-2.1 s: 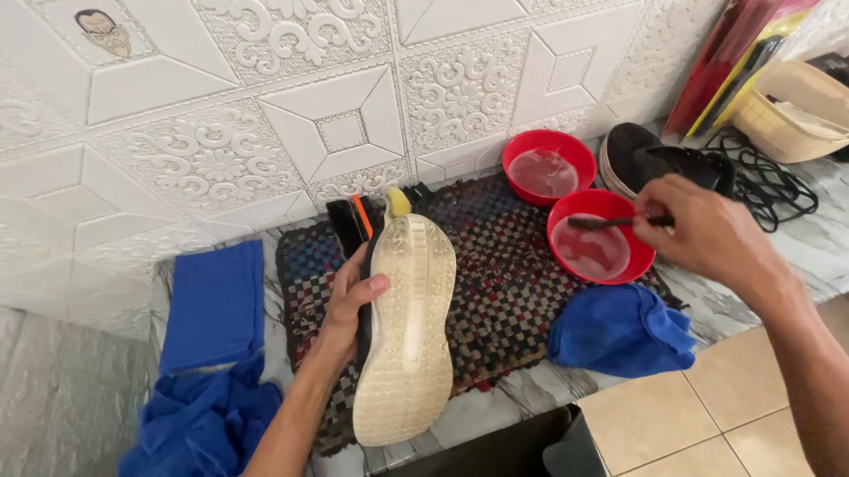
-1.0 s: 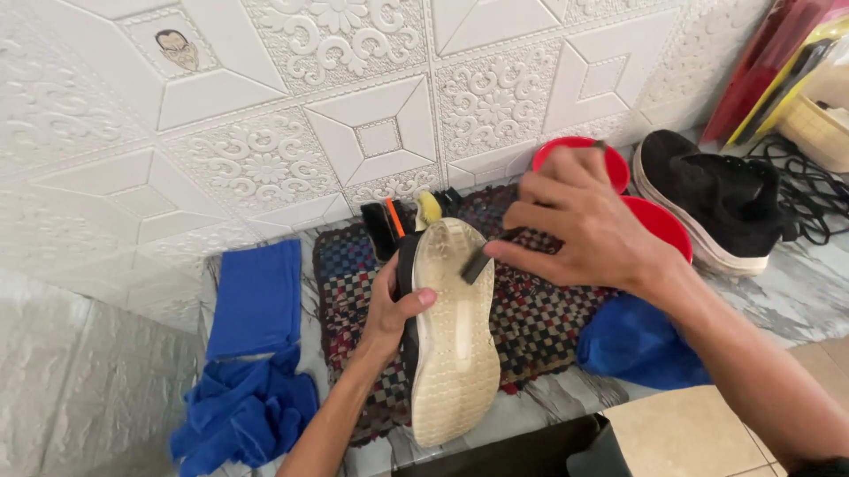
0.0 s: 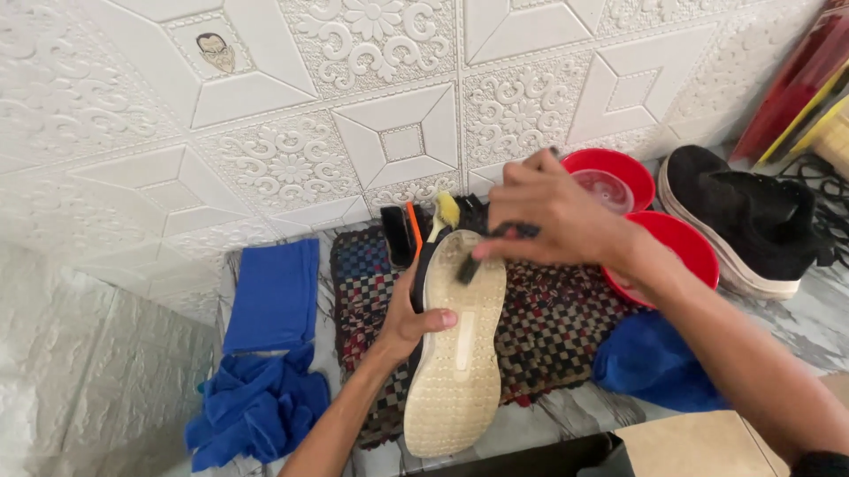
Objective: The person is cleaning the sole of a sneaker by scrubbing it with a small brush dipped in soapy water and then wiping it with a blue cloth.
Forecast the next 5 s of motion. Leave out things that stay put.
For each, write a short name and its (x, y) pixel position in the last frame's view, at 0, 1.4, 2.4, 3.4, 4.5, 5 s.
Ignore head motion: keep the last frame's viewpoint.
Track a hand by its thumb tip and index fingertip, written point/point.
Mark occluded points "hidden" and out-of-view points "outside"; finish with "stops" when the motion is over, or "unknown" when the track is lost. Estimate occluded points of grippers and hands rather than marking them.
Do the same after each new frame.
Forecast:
black sneaker with cream sole: (455, 342) (456, 339) (443, 323) (442, 336) stops
small black scrubbing brush: (501, 232) (623, 190) (646, 234) (459, 233) (468, 212) (621, 172)
left hand: (459, 315)/(458, 254) (454, 311)/(455, 252) (421, 273)/(438, 256) (418, 294)/(405, 309) (435, 299)/(431, 292) (433, 293)/(435, 282)
right hand: (473, 263)/(501, 243) (633, 196)/(620, 183) (666, 233)/(655, 220) (433, 259)/(451, 235) (439, 229)/(470, 216) (636, 174)/(621, 166)

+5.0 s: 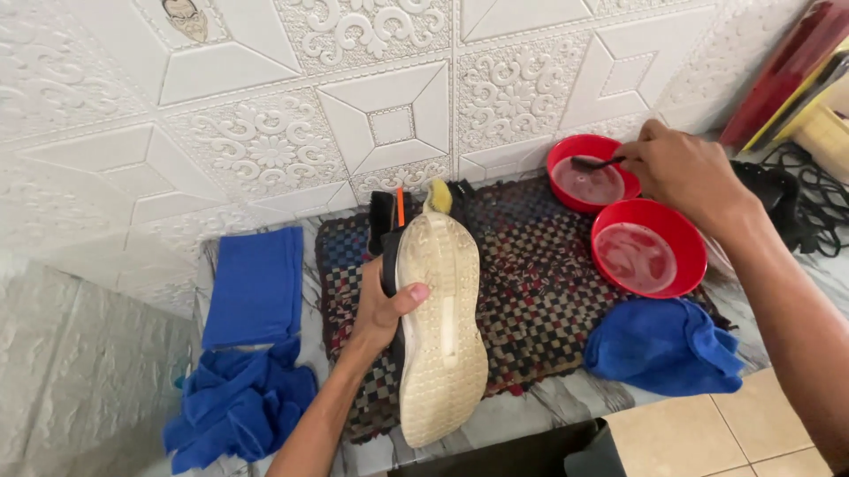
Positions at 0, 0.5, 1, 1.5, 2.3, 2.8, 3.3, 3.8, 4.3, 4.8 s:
small black scrubbing brush: (613, 160) (664, 214) (660, 257) (603, 221) (487, 199) (495, 211) (493, 235) (493, 247) (562, 167) (619, 174)
left hand: (425, 285)/(426, 273) (416, 287)/(419, 271) (411, 290)/(421, 271) (418, 295)/(402, 296) (416, 299)/(407, 293) (421, 301)/(417, 286) (419, 299)/(416, 288) (409, 304)/(414, 281) (406, 306)/(409, 279) (406, 298)/(412, 276)
right hand: (628, 162)/(613, 154) (677, 227)/(661, 209) (685, 271)/(658, 241) (594, 236)/(589, 220) (461, 238)/(471, 222) (464, 245)/(475, 230) (463, 264)/(478, 247) (463, 271)/(475, 257) (535, 172)/(551, 162) (630, 178)/(611, 169)

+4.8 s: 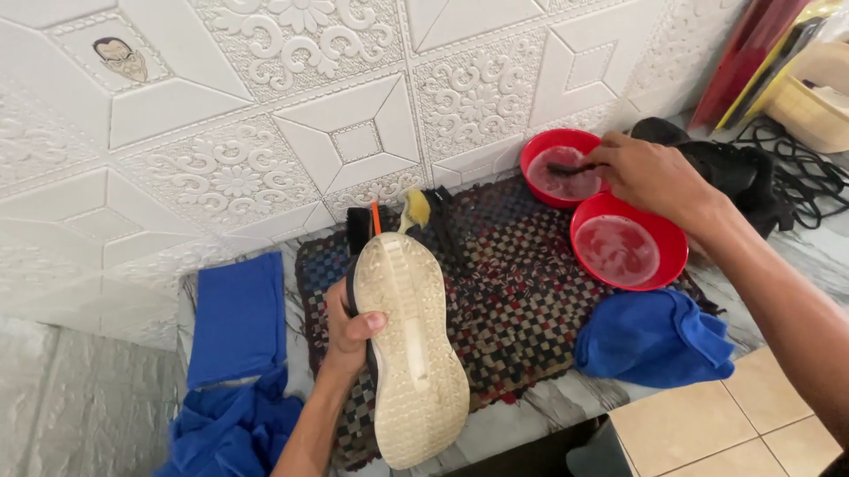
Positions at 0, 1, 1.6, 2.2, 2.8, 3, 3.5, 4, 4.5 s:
small black scrubbing brush: (590, 166) (533, 251) (497, 250) (511, 270) (488, 284) (600, 221) (652, 218) (461, 252) (468, 256)
left hand: (384, 315)/(390, 291) (386, 315)/(389, 285) (387, 320)/(384, 291) (387, 323)/(385, 292) (378, 329)/(376, 296) (377, 324)/(374, 307) (379, 328)/(373, 309) (386, 323)/(385, 286) (384, 324)/(379, 298)
right hand: (601, 169)/(583, 161) (535, 267)/(529, 257) (471, 248)/(471, 254) (502, 274)/(496, 268) (473, 293)/(474, 282) (604, 242)/(599, 217) (663, 234)/(660, 212) (466, 258)/(433, 239) (476, 268)/(442, 249)

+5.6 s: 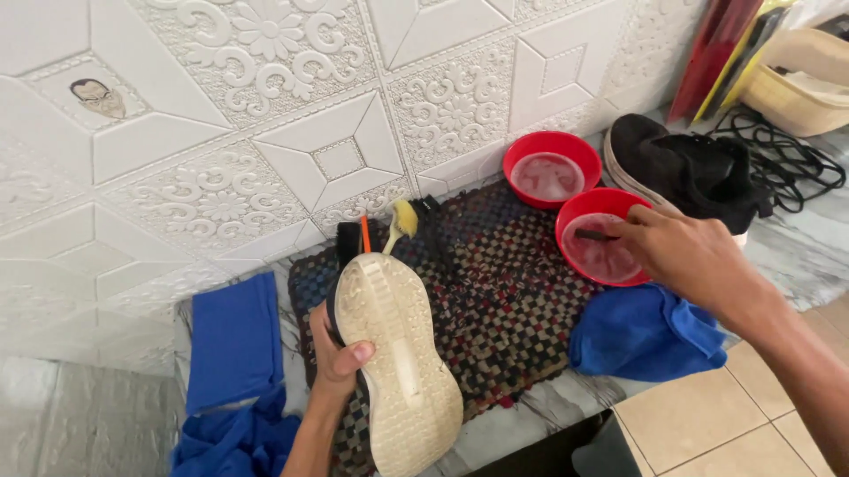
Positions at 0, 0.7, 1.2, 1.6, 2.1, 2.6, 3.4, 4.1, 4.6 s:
small black scrubbing brush: (617, 237) (440, 267) (438, 271) (441, 279) (431, 259) (436, 253) (431, 220) (422, 197) (398, 190)
left hand: (371, 342)/(369, 321) (383, 344)/(386, 294) (373, 339)/(374, 292) (373, 340)/(375, 287) (370, 342)/(367, 310) (374, 349)/(377, 304) (369, 344)/(369, 322) (372, 342)/(373, 309) (380, 337)/(377, 306)
right hand: (624, 247)/(585, 218) (446, 281)/(414, 265) (444, 290)/(414, 264) (446, 295)/(416, 270) (432, 263)/(399, 252) (433, 259)/(407, 253) (425, 236)/(401, 226) (383, 200)/(430, 219) (356, 201)/(405, 209)

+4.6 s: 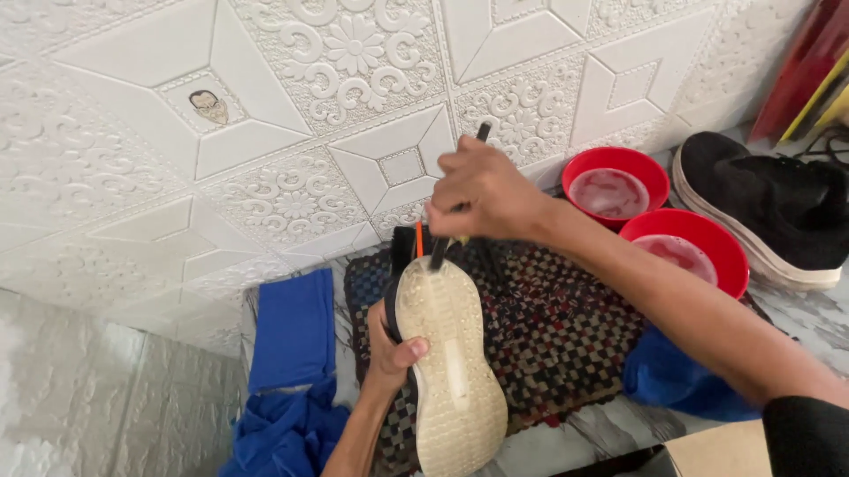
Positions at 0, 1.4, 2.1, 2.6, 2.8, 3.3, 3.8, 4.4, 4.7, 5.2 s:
black sneaker with cream sole: (448, 366) (406, 321) (396, 270) (461, 274) (476, 287) (477, 293) (479, 300) (475, 295) stops
small black scrubbing brush: (458, 201) (663, 193) (697, 270) (707, 264) (696, 265) (615, 325) (594, 340) (580, 290) (565, 292) (556, 313)
left hand: (429, 342)/(427, 312) (387, 258)/(358, 302) (236, 277)/(322, 245) (448, 311)/(457, 288) (452, 330)/(462, 308) (463, 330)/(430, 340) (489, 347)/(484, 322) (497, 332)/(475, 307) (484, 342)/(465, 321) (476, 338)/(465, 307)
right hand: (417, 210)/(464, 220) (677, 198)/(660, 182) (716, 283)/(703, 255) (725, 275)/(714, 254) (705, 272)/(694, 254) (568, 355)/(590, 326) (537, 372)/(569, 343) (528, 318)/(552, 297) (515, 320)/(541, 299) (510, 336)/(537, 317)

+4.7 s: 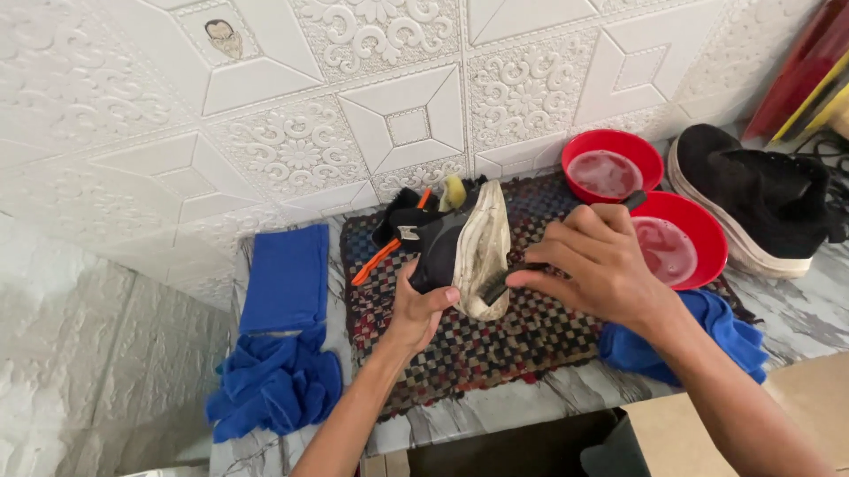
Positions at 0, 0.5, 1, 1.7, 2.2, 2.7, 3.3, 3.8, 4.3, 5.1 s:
black sneaker with cream sole: (467, 252) (463, 255) (453, 251) (439, 248) (447, 254) (436, 251) (440, 249) (443, 249) (442, 255) (437, 251)
small black scrubbing brush: (554, 254) (544, 274) (531, 298) (521, 295) (532, 269) (533, 264) (539, 230) (601, 161) (629, 164) (662, 240)
left hand: (473, 298)/(457, 279) (465, 299)/(458, 269) (464, 307)/(456, 264) (457, 307)/(435, 297) (450, 315)/(434, 286) (446, 305)/(427, 282) (438, 303)/(419, 284) (418, 307)/(418, 253) (408, 310)/(413, 253) (404, 303)/(402, 256)
right hand: (505, 278)/(531, 260) (499, 292)/(526, 278) (475, 326)/(502, 311) (465, 328)/(492, 308) (481, 294)/(506, 277) (488, 284)/(511, 273) (491, 245)/(514, 234) (579, 162)/(597, 157) (636, 176)/(621, 161) (684, 260)/(659, 233)

